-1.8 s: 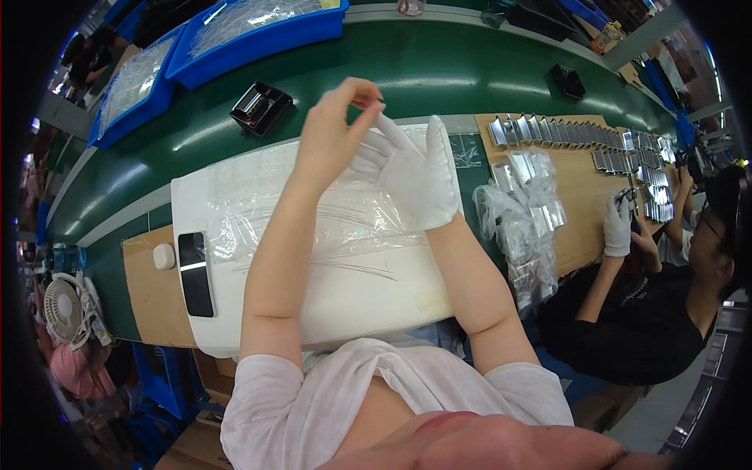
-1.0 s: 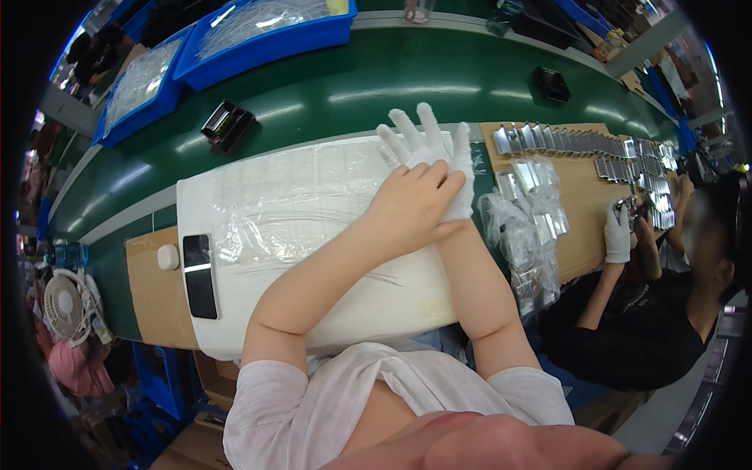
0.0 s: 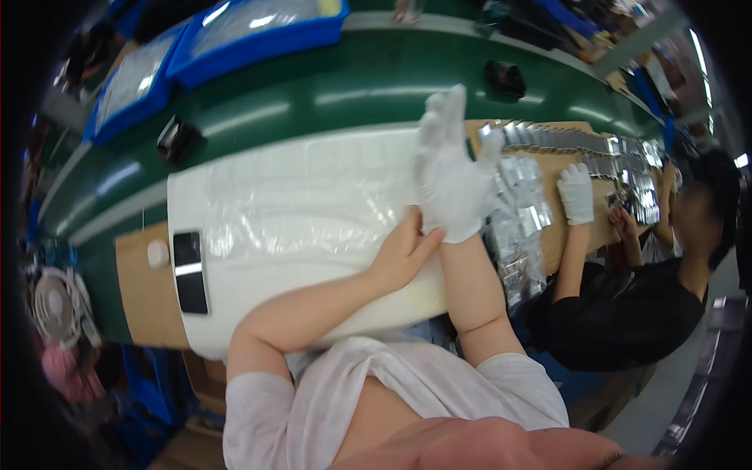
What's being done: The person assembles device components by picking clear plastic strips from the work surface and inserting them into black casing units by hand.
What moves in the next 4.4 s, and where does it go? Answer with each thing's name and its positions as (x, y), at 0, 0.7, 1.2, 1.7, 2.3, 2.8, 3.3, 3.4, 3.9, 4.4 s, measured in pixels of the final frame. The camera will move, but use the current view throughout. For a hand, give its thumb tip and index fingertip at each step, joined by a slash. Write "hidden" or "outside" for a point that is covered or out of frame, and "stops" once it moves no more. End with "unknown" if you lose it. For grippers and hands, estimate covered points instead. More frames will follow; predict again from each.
left hand: (441, 230)/(436, 227) (432, 276)/(427, 268) (346, 246)/(332, 198) (340, 243)/(319, 188) (342, 241)/(330, 195) (340, 242)/(329, 194) unknown
right hand: (494, 130)/(462, 91) (393, 160)/(379, 150) (358, 226)/(343, 200) (361, 228)/(345, 199) (358, 236)/(340, 208) (354, 232)/(336, 210) (355, 235)/(343, 221) (358, 233)/(347, 218) (354, 231)/(343, 216) (361, 226)/(352, 214)

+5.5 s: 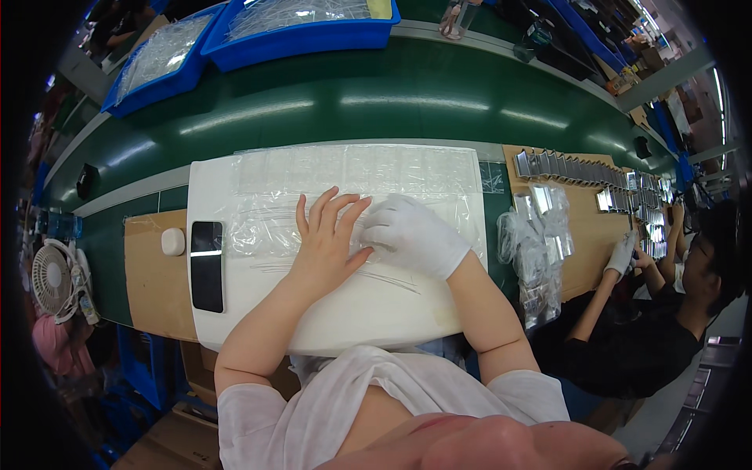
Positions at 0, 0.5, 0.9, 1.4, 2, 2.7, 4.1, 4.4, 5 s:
right hand: (379, 246)/(371, 239) (380, 245)/(372, 240) (380, 246)/(373, 241) (379, 246)/(374, 243) (374, 238)/(367, 235) (367, 239)/(361, 238) (366, 242)/(357, 237) (385, 220)/(376, 210) (389, 200)/(381, 185)

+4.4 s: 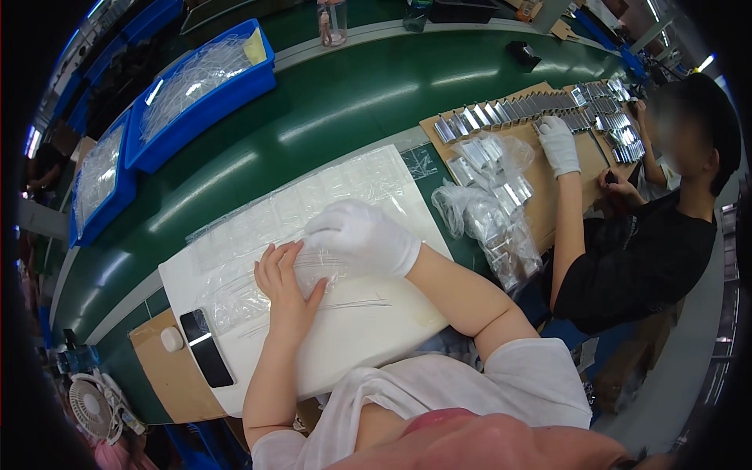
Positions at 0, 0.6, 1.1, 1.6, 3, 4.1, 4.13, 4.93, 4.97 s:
clear plastic strip: (310, 243) (315, 229) (319, 208) (320, 200) (325, 174) (317, 196) (321, 196) (363, 154) (362, 154)
right hand: (325, 252)/(312, 247) (326, 230)/(314, 219) (329, 212)/(315, 198) (333, 205)/(318, 190) (328, 202)/(326, 157) (327, 206)/(316, 189) (326, 205)/(315, 189) (365, 169)/(367, 145) (363, 170)/(365, 146)

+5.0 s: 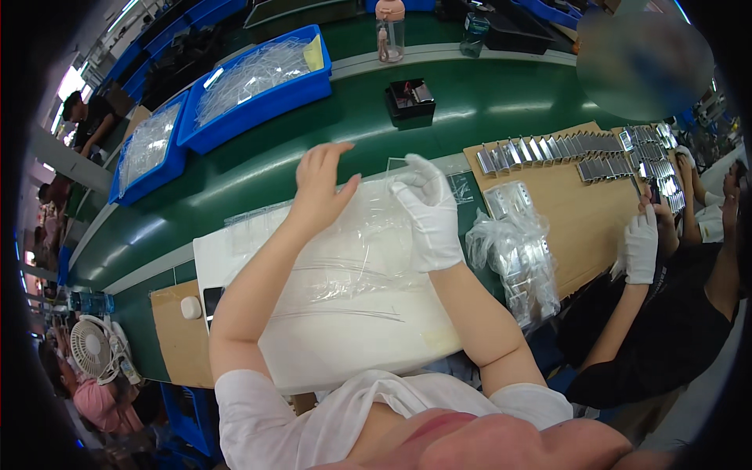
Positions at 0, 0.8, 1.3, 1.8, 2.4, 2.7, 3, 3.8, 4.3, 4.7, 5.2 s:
black casing unit: (410, 98) (349, 121) (323, 226) (336, 222) (182, 208) stops
clear plastic strip: (399, 174) (401, 168) (373, 211) (368, 220) hidden hidden hidden hidden hidden hidden hidden
left hand: (353, 182)/(351, 149) (339, 124)/(340, 123) (319, 152)/(332, 181) (326, 154)/(341, 174) (314, 158)/(310, 148) (374, 246)/(363, 226) (387, 279)/(366, 240) (381, 282)/(369, 245) (394, 276)/(381, 258) (411, 269)/(398, 251) (411, 266)/(397, 247)
right hand: (398, 189)/(404, 167) (394, 191)/(399, 168) (371, 223)/(370, 206) (367, 231)/(364, 224) (379, 215)/(374, 207) (396, 241)/(390, 230) (396, 256)/(389, 236) unknown

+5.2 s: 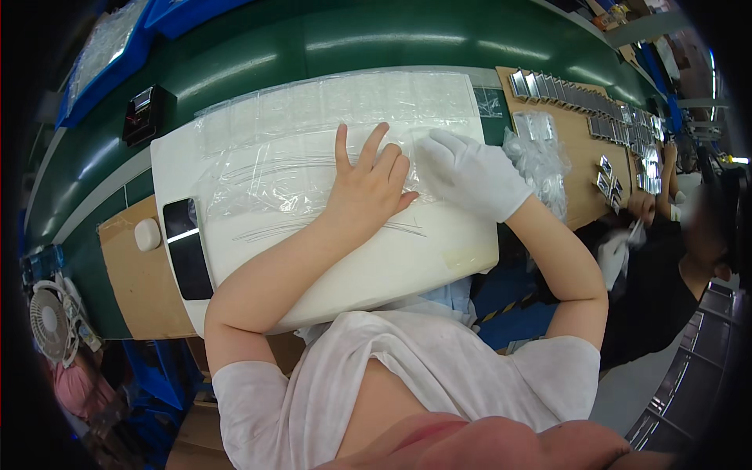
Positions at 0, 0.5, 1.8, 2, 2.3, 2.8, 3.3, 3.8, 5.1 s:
clear plastic strip: (421, 164) (421, 164) (459, 109) (467, 119) (437, 79) (364, 128) (355, 132) (361, 132) (490, 82)
left hand: (410, 190)/(397, 164) (400, 199)/(384, 174) (408, 192)/(402, 168) (410, 192)/(405, 165) (393, 202)/(387, 178) (368, 203)/(368, 178) (359, 198)/(356, 167) (369, 198)/(358, 157) (367, 214)/(392, 207)
right hand: (441, 172)/(432, 145) (421, 187)/(410, 154) (458, 100)/(432, 83) (479, 118)/(448, 100) (433, 131)/(440, 57) (398, 146)/(375, 122) (369, 161)/(360, 135) (382, 132)/(365, 131) (551, 102)/(566, 98)

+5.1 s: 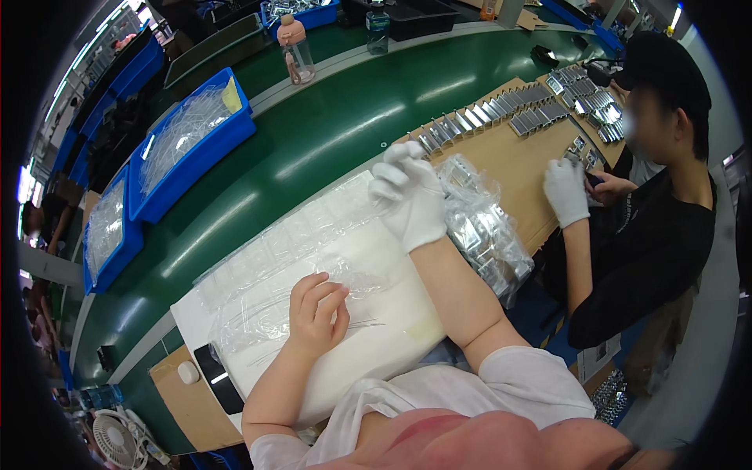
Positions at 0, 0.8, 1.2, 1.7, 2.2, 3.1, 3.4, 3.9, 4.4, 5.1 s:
clear plastic strip: (383, 164) (397, 160) (292, 263) (302, 234) (310, 224) (302, 249) stops
left hand: (338, 303)/(346, 291) (332, 305)/(329, 316) (319, 300)/(314, 295) (309, 290)/(294, 268) (288, 308)/(434, 345) (227, 348)/(414, 434) (246, 346)/(444, 415) (277, 340)/(441, 433) (265, 361)/(423, 446) (280, 353)/(420, 443)
right hand: (404, 160)/(413, 148) (404, 166)/(413, 158) (307, 266)/(305, 264) (314, 239)/(312, 233) (321, 229)/(315, 225) (304, 253)/(309, 249) (306, 254)/(310, 248) (303, 255)/(310, 248) (303, 257)/(309, 249) (310, 255)/(311, 247)

